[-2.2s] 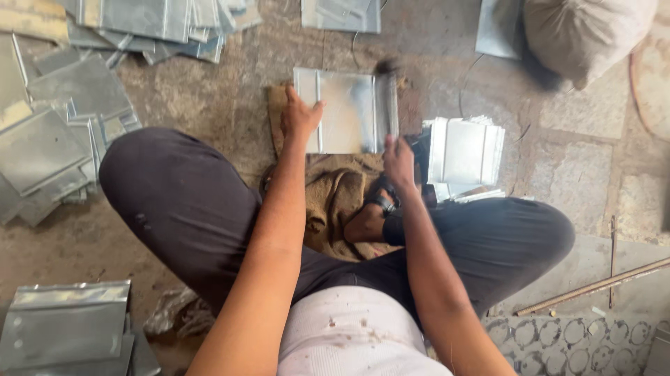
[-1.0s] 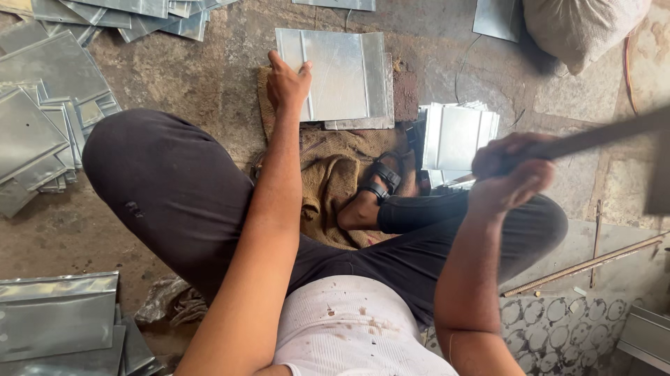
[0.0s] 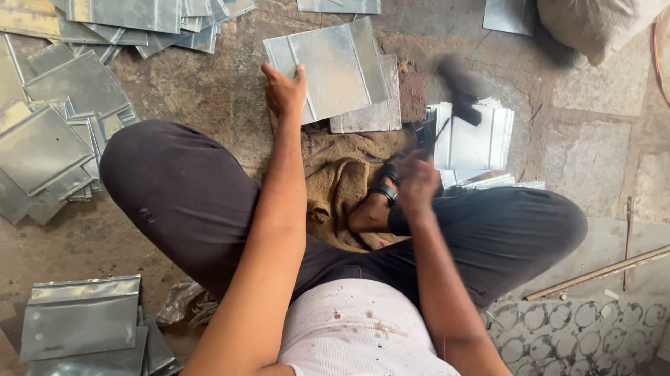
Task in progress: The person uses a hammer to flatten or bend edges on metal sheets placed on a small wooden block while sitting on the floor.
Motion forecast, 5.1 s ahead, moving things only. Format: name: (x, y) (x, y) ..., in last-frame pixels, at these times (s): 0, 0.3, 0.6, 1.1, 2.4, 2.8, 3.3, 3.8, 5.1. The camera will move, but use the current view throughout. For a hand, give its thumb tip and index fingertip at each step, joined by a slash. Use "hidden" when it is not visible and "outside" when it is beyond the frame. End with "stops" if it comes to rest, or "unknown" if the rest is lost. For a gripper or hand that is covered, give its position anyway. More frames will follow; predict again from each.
hammer with dark iron head: (444, 127) (415, 96) (493, 149) (476, 96) (401, 109) (403, 106) (395, 108) (397, 104) (485, 81)
galvanized metal sheet with ribbed edges: (326, 71) (327, 64) (327, 68) (327, 67) (366, 92) (388, 114) (388, 114) (341, 80) (317, 41)
left hand: (301, 68)/(274, 70) (300, 65)/(271, 65) (299, 66)/(269, 66) (299, 68)/(269, 68) (321, 111)/(316, 120) (338, 154)/(331, 159) (317, 65)/(293, 57) (306, 54)/(290, 60) (303, 45)/(272, 49)
right hand: (424, 160)/(405, 162) (420, 147)/(408, 160) (455, 173)/(430, 165) (455, 156)/(434, 154) (389, 140)/(385, 153) (384, 143)/(385, 143) (384, 140)/(389, 136) (394, 137)/(382, 145) (453, 122)/(430, 122)

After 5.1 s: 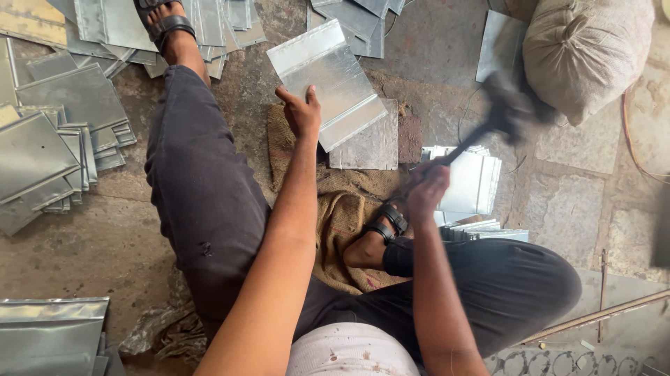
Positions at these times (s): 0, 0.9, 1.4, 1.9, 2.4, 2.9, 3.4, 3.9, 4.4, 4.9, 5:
hammer with dark iron head: (473, 138) (437, 125) (449, 121) (439, 136) (429, 138) (409, 154) (414, 170) (397, 167) (367, 170) (363, 157) (376, 153)
right hand: (444, 170)/(423, 168) (428, 176)/(416, 182) (431, 170)/(415, 180) (431, 180)/(415, 191) (417, 186)/(403, 192) (403, 192)/(394, 203) (405, 202)/(393, 207) (390, 198)/(383, 204) (372, 199)/(372, 207) (372, 186)/(367, 203) (378, 182)/(370, 197)

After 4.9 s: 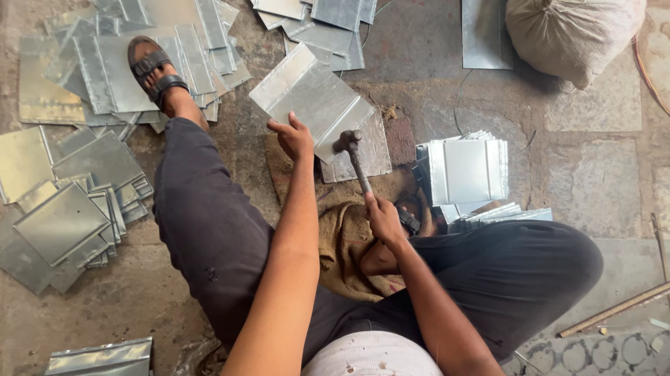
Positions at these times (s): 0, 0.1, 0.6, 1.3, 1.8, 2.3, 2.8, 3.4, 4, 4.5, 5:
hammer with dark iron head: (357, 167) (368, 161) (377, 163) (363, 169) (383, 155) (438, 143) (375, 177) (461, 200) (596, 224) (439, 122) (398, 169)
galvanized metal sheet with ribbed edges: (312, 102) (311, 102) (313, 136) (314, 130) (318, 119) (322, 121) (322, 118) (324, 118) (325, 120) (330, 116) (328, 120)
left hand: (293, 114)/(275, 119) (290, 115)/(271, 121) (312, 170)/(287, 174) (291, 129)/(247, 109) (297, 124)/(272, 120) (300, 124)/(268, 117) (299, 127)/(273, 121) (301, 124)/(270, 117) (302, 122)/(270, 114) (305, 118)/(274, 110) (303, 125)/(274, 113)
right hand: (370, 194)/(370, 211) (375, 189)/(371, 205) (370, 189)/(376, 200) (355, 202)/(361, 200) (386, 187)/(378, 206) (436, 191)/(417, 205) (383, 202)/(379, 217) (434, 216)/(421, 204) (556, 232)/(521, 201) (437, 179)/(428, 194) (393, 191)/(387, 204)

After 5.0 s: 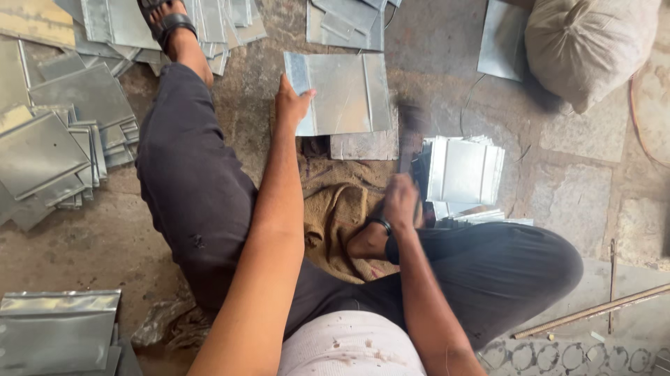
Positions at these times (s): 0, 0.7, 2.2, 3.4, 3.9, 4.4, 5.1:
hammer with dark iron head: (406, 151) (462, 170) (399, 139) (600, 156) (396, 129) (470, 164) (500, 164)
galvanized metal sheet with ribbed edges: (338, 94) (339, 99) (344, 101) (340, 106) (342, 116) (345, 115) (348, 114)
right hand: (398, 172)/(389, 184) (434, 178)/(413, 172) (403, 169)/(397, 175) (544, 183)/(514, 164) (402, 162)/(398, 169) (428, 176)/(424, 169) (457, 179)/(446, 169)

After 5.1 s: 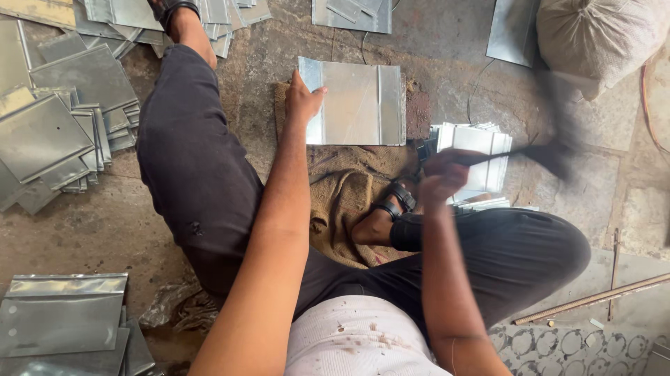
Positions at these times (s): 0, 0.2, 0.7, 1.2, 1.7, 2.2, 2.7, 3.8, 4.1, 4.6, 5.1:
hammer with dark iron head: (508, 154) (408, 124) (543, 169) (637, 153) (427, 106) (459, 124) (595, 149) (404, 118) (591, 80) (421, 78) (595, 176)
galvanized metal sheet with ribbed edges: (352, 102) (352, 108) (354, 106) (353, 108) (351, 116) (353, 111) (352, 117) (351, 123) (349, 115) (347, 110) (339, 100)
left hand: (325, 89)/(292, 70) (326, 89)/(296, 67) (327, 92)/(297, 73) (327, 93)/(294, 73) (323, 103)/(297, 83) (325, 98)/(293, 79) (326, 102)/(297, 83) (326, 103)/(298, 81) (321, 100)/(299, 84) (323, 97)/(298, 80) (311, 88)/(283, 74)
right hand: (463, 169)/(452, 159) (413, 153)/(407, 163) (481, 172)/(471, 159) (603, 178)/(573, 142) (429, 147)/(417, 157) (429, 151)/(427, 146) (540, 165)/(521, 141) (410, 145)/(403, 155) (532, 132)/(507, 121) (423, 127)/(411, 137) (553, 201)/(533, 177)

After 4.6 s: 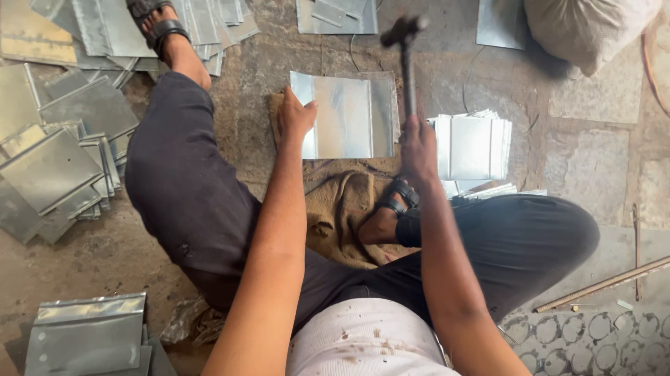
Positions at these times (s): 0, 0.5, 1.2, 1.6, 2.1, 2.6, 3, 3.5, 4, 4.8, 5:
hammer with dark iron head: (408, 78) (581, 159) (504, 150) (402, 143) (403, 154) (411, 161) (408, 158) (425, 141) (427, 145) (385, 139) (388, 141)
galvanized metal sheet with ribbed edges: (342, 116) (334, 107) (331, 98) (329, 95) (333, 92) (365, 108) (362, 119) (426, 180) (426, 180) (344, 111) (339, 103)
left hand: (317, 106)/(293, 92) (305, 98)/(278, 87) (302, 90)/(274, 79) (301, 88)/(274, 78) (304, 80)/(277, 68) (329, 132)/(354, 120) (336, 171)/(336, 148) outside (633, 279)/(657, 228) (332, 119)/(290, 114) (319, 102)/(280, 105)
right hand: (415, 126)/(405, 136) (540, 188)/(521, 166) (466, 182)/(445, 176) (404, 168)/(399, 181) (401, 174)/(395, 190) (397, 176)/(395, 183) (392, 170)/(391, 172) (393, 155)/(397, 153) (395, 160)/(399, 156) (377, 169)/(389, 161) (377, 167)/(388, 162)

